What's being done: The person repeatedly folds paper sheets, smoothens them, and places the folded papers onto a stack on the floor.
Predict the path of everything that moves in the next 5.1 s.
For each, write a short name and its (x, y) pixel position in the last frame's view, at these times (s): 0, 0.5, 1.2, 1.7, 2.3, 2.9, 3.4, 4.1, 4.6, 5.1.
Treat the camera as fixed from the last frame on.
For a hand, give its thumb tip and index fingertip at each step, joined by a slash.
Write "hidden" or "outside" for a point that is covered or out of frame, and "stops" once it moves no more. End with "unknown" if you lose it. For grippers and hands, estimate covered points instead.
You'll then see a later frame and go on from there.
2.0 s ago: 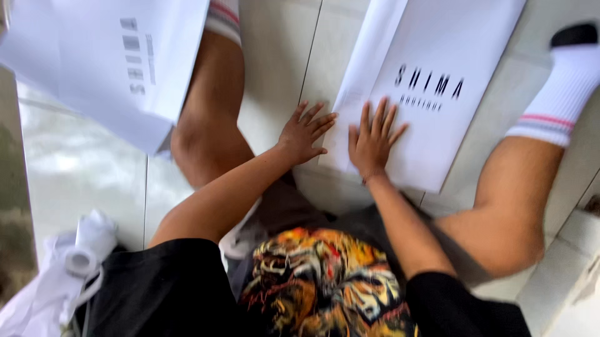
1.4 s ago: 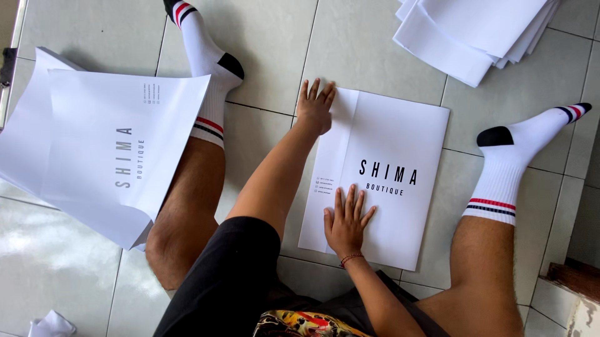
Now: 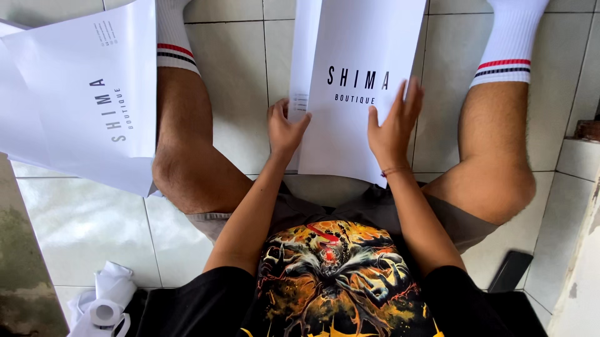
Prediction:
white SHIMA Boutique paper sheet: (354, 80) (340, 70) (343, 57) (345, 77) (340, 75) (338, 56) (334, 62) (332, 76) (310, 87) outside
left hand: (309, 116)/(288, 103) (299, 116)/(297, 105) (291, 121)/(291, 120) (297, 120)/(295, 114) (291, 120)/(288, 106) (329, 132)/(312, 104) (330, 132)/(317, 103) (333, 131)/(320, 103) (327, 127)/(317, 101) (233, 130)/(217, 111)
right hand: (373, 105)/(406, 81) (309, 75)/(306, 50) (309, 17)/outside (305, 86)/(301, 62) (359, 117)/(354, 94) (342, 101)/(347, 73) (357, 27)/(358, 1) (339, 177)/(342, 129) (347, 154)/(353, 138) (414, 52)/(428, 19)

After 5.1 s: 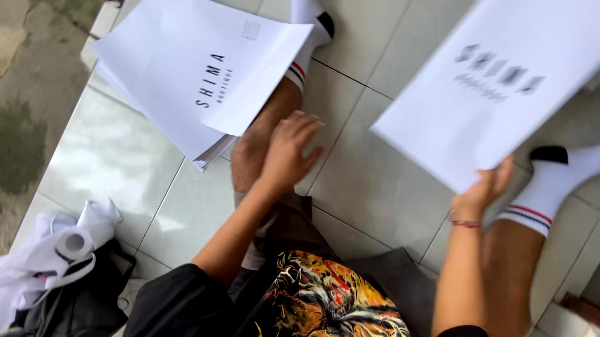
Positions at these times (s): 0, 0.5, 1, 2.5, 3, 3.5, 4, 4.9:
white SHIMA Boutique paper sheet: (502, 75) (539, 38) stops
white SHIMA Boutique paper sheet: (216, 66) (210, 67) (233, 91) (385, 167) (394, 164) (419, 180) (418, 193) (467, 220)
left hand: (329, 150)/(326, 129) (253, 120)/(248, 122) (282, 130)/(281, 133) (327, 127)/(320, 115) (343, 112)/(332, 116) (417, 209)/(464, 164) (420, 203)/(433, 184) (517, 228)/(517, 230)
right hand: (478, 168)/(498, 151) (351, 115)/(353, 105) (283, 95)/(303, 65) (465, 192)/(461, 197) (478, 193)/(468, 191) (506, 246)/(515, 243) (535, 258)/(540, 248) (554, 255)/(552, 254)

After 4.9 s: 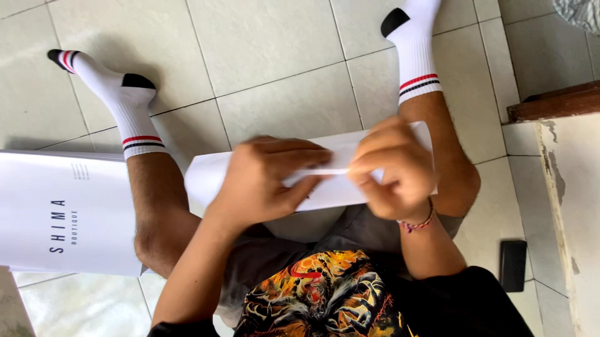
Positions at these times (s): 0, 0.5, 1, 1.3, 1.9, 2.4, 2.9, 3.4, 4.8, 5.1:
white SHIMA Boutique paper sheet: (309, 173) (315, 129) (297, 103) (291, 106) (277, 110) (279, 109) (309, 106) (307, 101) (300, 111) (300, 121)
left hand: (318, 163)/(326, 162) (246, 174)/(249, 165) (241, 185)/(239, 165) (256, 166)/(233, 158) (259, 160)/(209, 151) (260, 162)/(208, 153) (300, 207)/(261, 180) (266, 162)/(260, 137) (289, 180)/(276, 178) (281, 168)/(260, 163)
right hand: (357, 162)/(360, 160) (416, 74)/(419, 89) (315, 201)/(309, 181) (263, 161)/(249, 142) (339, 90)/(341, 69) (313, 158)/(327, 111) (285, 171)/(282, 150) (285, 167)/(284, 145) (343, 134)/(362, 114) (337, 144)/(340, 127)

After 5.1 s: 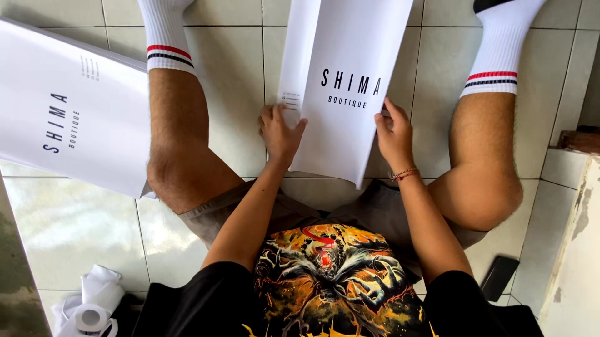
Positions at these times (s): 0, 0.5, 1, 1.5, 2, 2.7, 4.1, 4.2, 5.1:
white SHIMA Boutique paper sheet: (345, 80) (359, 87) (357, 86) (350, 105) (351, 91) (327, 78) (320, 83) (319, 85) outside
left hand: (307, 125)/(287, 114) (309, 128)/(298, 114) (300, 128)/(299, 116) (300, 130)/(295, 121) (293, 126)/(295, 123) (308, 119)/(298, 102) (327, 136)/(316, 110) (327, 135)/(317, 109) (126, 136)/(117, 121)
right hand: (377, 116)/(386, 99) (313, 83)/(313, 57) (310, 80)/(307, 54) (317, 25)/(317, 1) (302, 153)/(300, 133) (367, 116)/(372, 90) (324, 183)/(329, 135) (326, 177)/(336, 132) outside

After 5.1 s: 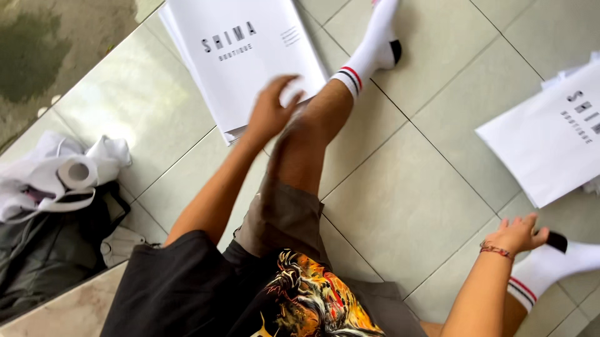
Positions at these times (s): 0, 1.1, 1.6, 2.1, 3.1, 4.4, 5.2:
white SHIMA Boutique paper sheet: (242, 42) (248, 43) (246, 39) (243, 29) (283, 55) (328, 87) (397, 197)
bunch of white printed paper sheets: hidden hidden hidden (248, 42) (275, 55) (259, 39) (259, 39)
left hand: (300, 100)/(303, 86) (220, 100)/(219, 109) (239, 91)/(226, 103) (220, 63)/(220, 70) (290, 113)/(281, 123) (333, 159)/(327, 159) (379, 156)/(363, 137)
right hand: (537, 215)/(546, 229) (253, 110)/(268, 104) (251, 112)/(265, 114) (275, 67)/(295, 90) (306, 113)/(324, 101) (399, 123)/(396, 117) (446, 252)/(474, 242)

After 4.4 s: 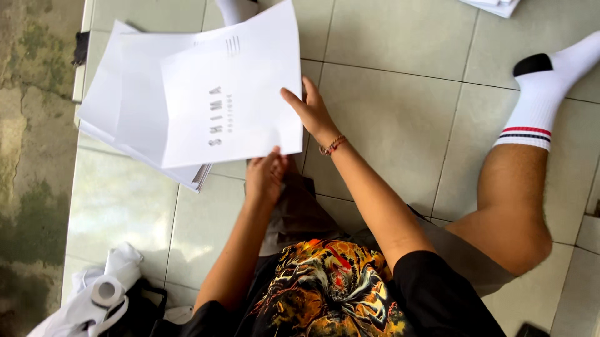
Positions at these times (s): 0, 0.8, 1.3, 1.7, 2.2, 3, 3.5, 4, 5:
white SHIMA Boutique paper sheet: (232, 94) (376, 132) (377, 126) (369, 133) (369, 135) (379, 132) (385, 144) (400, 141) (453, 164)
left hand: (275, 148)/(271, 153) (324, 113)/(301, 107) (315, 100)/(307, 93) (307, 100)/(296, 94) (301, 97)/(300, 102) (362, 125)/(357, 86) (391, 152)/(388, 130) (408, 151)/(404, 125) (470, 147)/(475, 147)
right hand: (283, 86)/(291, 77) (443, 151)/(465, 123) (458, 135)/(468, 126) (452, 138)/(460, 136) (455, 133)/(460, 139) (439, 139)/(448, 162) (486, 170)/(508, 153) (501, 163)/(502, 160) (513, 147)/(512, 142)

